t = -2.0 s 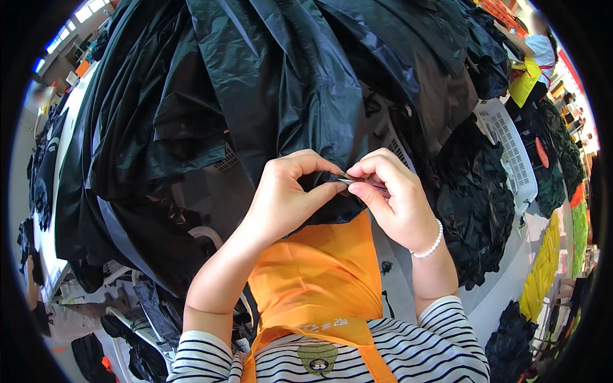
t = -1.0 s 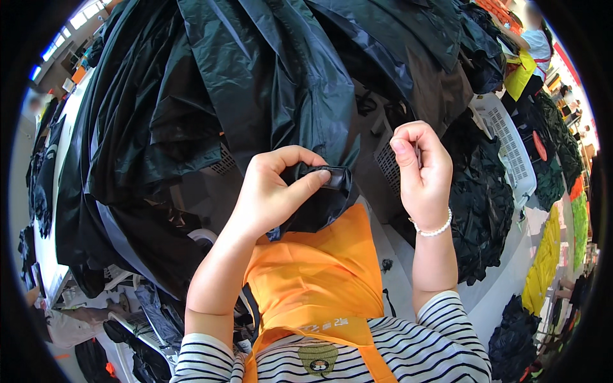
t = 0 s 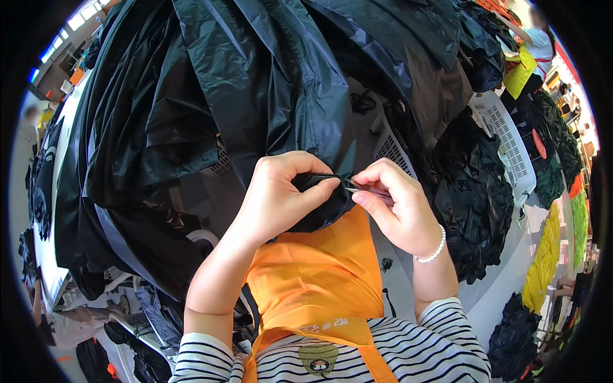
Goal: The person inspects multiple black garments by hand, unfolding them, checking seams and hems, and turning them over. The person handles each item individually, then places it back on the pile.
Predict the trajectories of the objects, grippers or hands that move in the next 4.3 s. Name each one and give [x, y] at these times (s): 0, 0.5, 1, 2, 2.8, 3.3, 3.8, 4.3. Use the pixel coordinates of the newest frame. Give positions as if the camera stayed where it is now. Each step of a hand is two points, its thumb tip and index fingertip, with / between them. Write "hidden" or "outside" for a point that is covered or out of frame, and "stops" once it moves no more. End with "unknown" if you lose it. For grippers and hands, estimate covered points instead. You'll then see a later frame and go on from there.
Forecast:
thread snips: [370, 191] [371, 186] [388, 198] [393, 175] hidden hidden hidden hidden
black nylon garment: [308, 110] [306, 112] [309, 116] [304, 109] [137, 76] [163, 126] stops
black nylon garment: [407, 59] [407, 59] [407, 59] [407, 59] [407, 59] [420, 71] [364, 99] [361, 87]
left hand: [330, 184]/[322, 178] [330, 185]/[325, 178] [302, 185]/[307, 177] [296, 228]/[293, 235] [139, 116]/[147, 101] [274, 179]/[268, 132] [290, 152]/[313, 150] [326, 199]/[317, 130]
right hand: [355, 196]/[363, 185] [348, 190]/[357, 181] [355, 195]/[360, 192] [345, 181]/[374, 125] [366, 116]/[391, 84] [377, 151]/[382, 143] [347, 217]/[350, 175] [362, 155]/[366, 175]

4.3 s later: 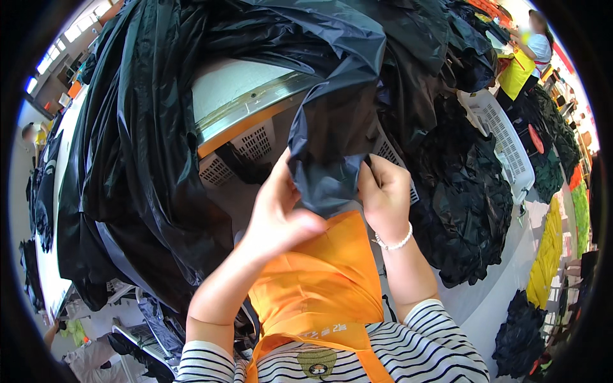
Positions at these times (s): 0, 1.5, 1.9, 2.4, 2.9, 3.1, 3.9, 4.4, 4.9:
thread snips: hidden [359, 193] [378, 159] [353, 183] [338, 196] [333, 195] hidden hidden hidden
black nylon garment: [343, 101] [326, 104] [322, 102] [312, 104] [305, 108] [300, 109] [212, 94] [172, 83] [215, 76]
black nylon garment: hidden hidden hidden hidden hidden hidden [372, 61] [372, 61] [337, 94]
left hand: [315, 211]/[307, 142] [298, 182]/[297, 158] [288, 200]/[290, 154] [285, 182]/[273, 145] [304, 186]/[299, 145] [303, 188]/[300, 145] [295, 273]/[308, 248] [199, 171]/[201, 119] [287, 225]/[278, 156]
right hand: [353, 166]/[357, 184] [330, 195]/[329, 180] [341, 159]/[337, 160] [335, 199]/[350, 164] [335, 210]/[338, 188] [331, 208]/[335, 186] [249, 212]/[250, 165] [364, 116]/[390, 88] [328, 161]/[324, 137]

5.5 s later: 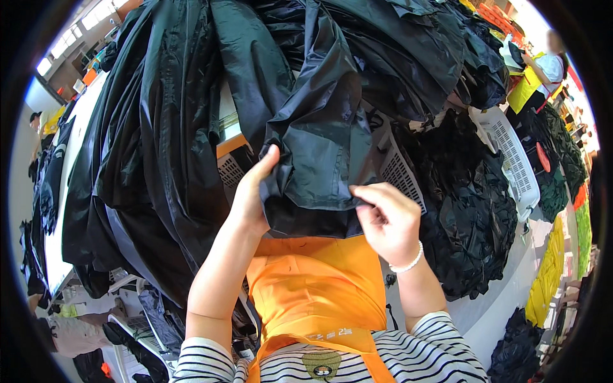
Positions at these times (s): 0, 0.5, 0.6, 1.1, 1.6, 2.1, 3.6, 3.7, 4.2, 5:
thread snips: hidden [390, 169] [392, 170] [391, 194] [392, 170] [366, 184] hidden hidden [353, 215] [403, 199]
black nylon garment: [321, 120] [323, 120] [322, 120] [319, 121] [319, 121] [321, 119] [332, 104] [338, 103] [329, 104] [325, 129]
left hand: [275, 147]/[292, 146] [311, 178]/[313, 181] [309, 175]/[313, 178] [318, 170]/[327, 181] [325, 173]/[331, 182] [318, 170]/[329, 175] [323, 199]/[330, 196] [326, 208]/[327, 209] [315, 186]/[325, 196] [323, 176]/[328, 180]
right hand: [358, 204]/[356, 189] [362, 169]/[356, 177] [362, 171]/[356, 181] [360, 185]/[368, 170] [372, 161]/[376, 162] [363, 195]/[372, 177] [356, 209]/[365, 193] [365, 221]/[371, 202] [351, 209]/[352, 195] [382, 192]/[382, 182]

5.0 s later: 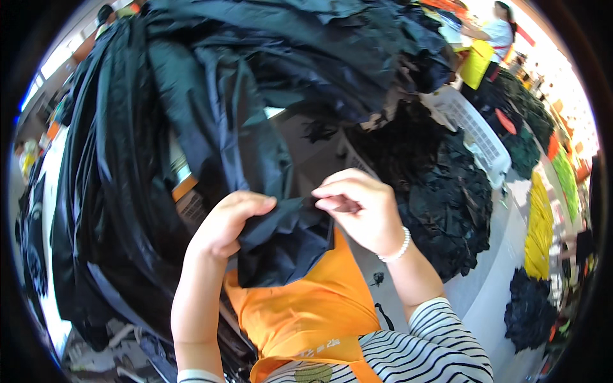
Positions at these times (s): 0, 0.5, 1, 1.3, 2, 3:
thread snips: [347, 205] [350, 200] [300, 226] [324, 207] [312, 207] hidden
black nylon garment: [257, 158] [250, 160] [248, 157] [249, 155] [256, 156] [217, 160]
left hand: [267, 201]/[274, 203] [258, 196]/[275, 205] [276, 192]/[292, 199] [284, 225]/[286, 204] [286, 216]/[283, 212] [274, 236]/[281, 185]
right hand: [325, 202]/[321, 193] [322, 205]/[317, 191] [295, 220]/[291, 215] [306, 202]/[304, 198] [301, 213]/[310, 199] [270, 306]/[254, 310]

